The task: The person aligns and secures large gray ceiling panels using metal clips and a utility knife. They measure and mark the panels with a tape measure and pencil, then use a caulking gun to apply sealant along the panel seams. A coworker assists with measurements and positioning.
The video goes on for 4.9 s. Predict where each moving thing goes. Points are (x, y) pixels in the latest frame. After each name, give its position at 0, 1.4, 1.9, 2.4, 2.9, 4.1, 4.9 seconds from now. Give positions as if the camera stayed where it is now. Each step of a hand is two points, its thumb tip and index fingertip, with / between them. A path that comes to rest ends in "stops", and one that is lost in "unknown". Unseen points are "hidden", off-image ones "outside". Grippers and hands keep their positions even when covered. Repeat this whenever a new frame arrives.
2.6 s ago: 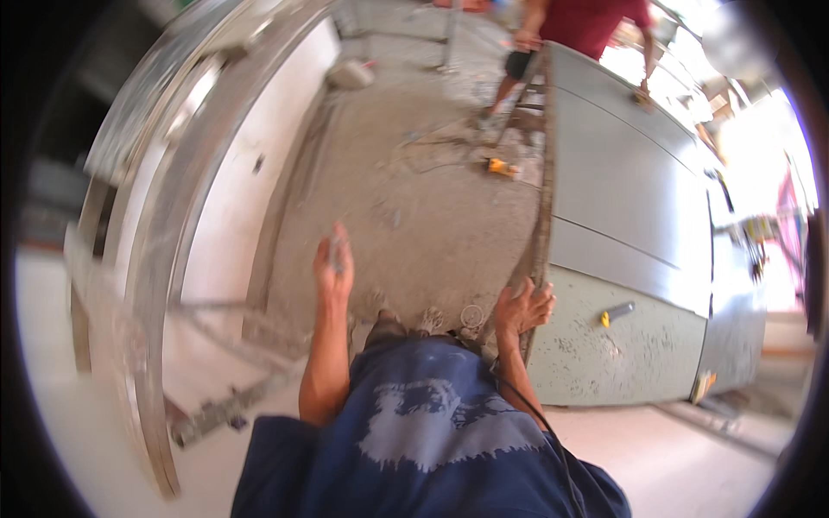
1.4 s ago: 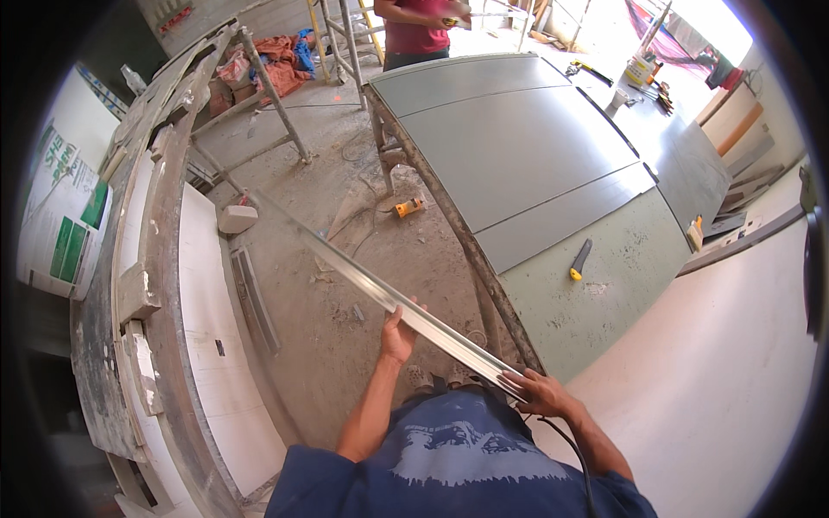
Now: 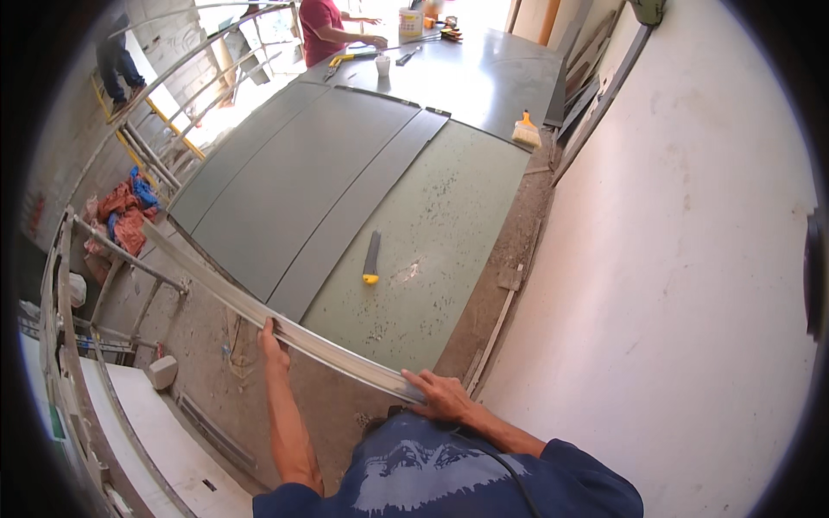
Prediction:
thin shiny metal strip: (278, 328) (284, 471) outside outside outside stops
long gray metal channel: hidden hidden hidden (173, 203) (173, 203) (295, 268) (311, 300)
left hand: (267, 320)/(273, 317) (267, 471)/(272, 468) outside outside (287, 399)/(282, 392) (345, 304)/(322, 297) (353, 335)/(327, 327)
right hand: (414, 405)/(403, 368) (295, 504)/(305, 502) outside (273, 471)/(278, 469) (292, 371)/(286, 356) (390, 322)/(386, 308) (457, 251)/(447, 253)

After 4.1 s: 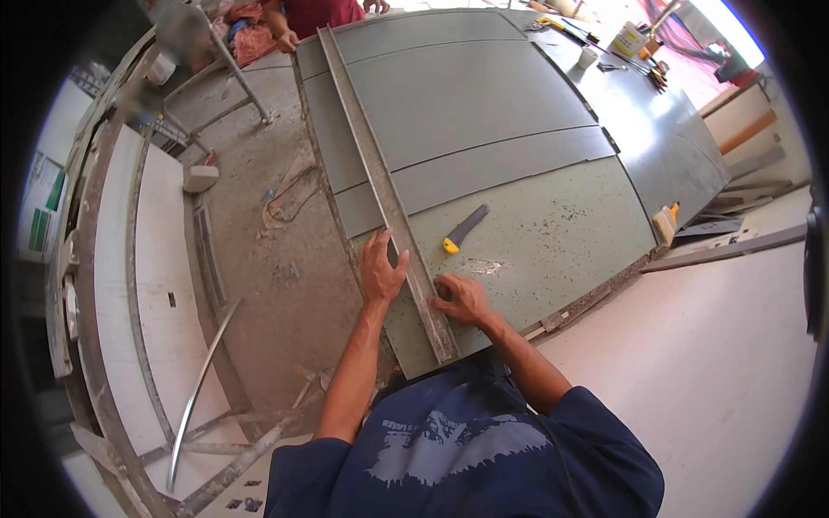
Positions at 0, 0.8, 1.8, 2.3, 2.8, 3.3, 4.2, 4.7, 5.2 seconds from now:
long gray metal channel: (382, 188) (374, 226) (370, 158) stops
yellow and black bar clamp: (657, 78) (657, 78) (657, 78) (657, 78) (658, 73) (654, 75) (690, 130) (691, 137) (667, 177)
yellow and black bar clamp: (658, 71) (658, 71) (658, 71) (658, 71) (656, 70) (652, 72) (688, 125) (687, 129) (665, 165)
left hand: (404, 254)/(388, 232) (390, 286)/(373, 261) (623, 143)/(624, 137) (664, 153)/(663, 149) (658, 146)/(657, 141) (656, 146)/(655, 143) (666, 160)/(661, 155) (679, 170)/(664, 160) (661, 172)/(656, 167)
right hand: (433, 302)/(439, 286) (539, 286)/(528, 279) (691, 186)/(684, 182) (687, 133)/(686, 131) (658, 77)/(664, 72) (655, 86)/(660, 74) (691, 129)/(694, 132) (702, 139)/(694, 132) (691, 182)/(674, 169)

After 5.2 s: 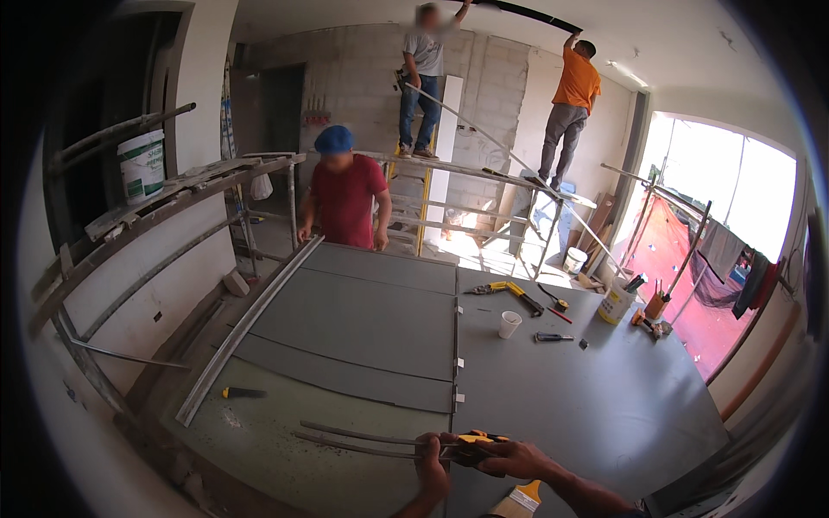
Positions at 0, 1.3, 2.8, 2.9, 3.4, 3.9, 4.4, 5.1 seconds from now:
yellow and black bar clamp: (466, 455) (289, 425) (190, 385) (184, 378) (171, 367) (176, 373) (147, 370) (152, 414)
yellow and black bar clamp: (474, 440) (399, 318) hidden hidden hidden hidden hidden hidden
left hand: (434, 440)/(436, 435) (251, 409)/(267, 408) (167, 359)/(177, 364) (165, 348)/(174, 355) (174, 335)/(174, 343) (182, 356)/(202, 366) (123, 356)/(159, 360) (151, 385)/(172, 395)
right hand: (486, 464)/(483, 446) (381, 329)/(401, 321) (276, 423)/(279, 426) (257, 421)/(242, 423) (164, 395)/(172, 385) (158, 380)/(174, 373) (173, 393)/(181, 406) (159, 437)/(173, 439)

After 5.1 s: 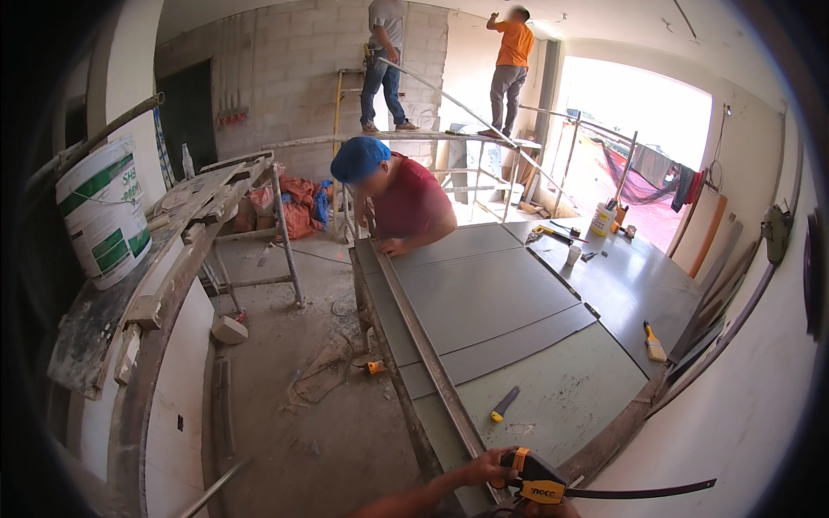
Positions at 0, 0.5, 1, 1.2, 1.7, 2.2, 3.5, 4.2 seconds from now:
long gray metal channel: (427, 356) (443, 384) (446, 393) (445, 391) (451, 397) (453, 403) (445, 391) (445, 391)
yellow and black bar clamp: (543, 490) (573, 491) (550, 513) outside (546, 514) (562, 508) (535, 506) (571, 502)
left hand: (519, 474)/(531, 454) (489, 450)/(492, 445) (499, 455)/(497, 450) (499, 454)/(498, 449) (500, 454)/(499, 447) (501, 453)/(498, 447) (495, 484)/(504, 481) (527, 475)/(532, 463)
right hand: (531, 510)/(527, 499) (564, 509)/(562, 508) outside outside outside outside outside (576, 517)/(560, 512)

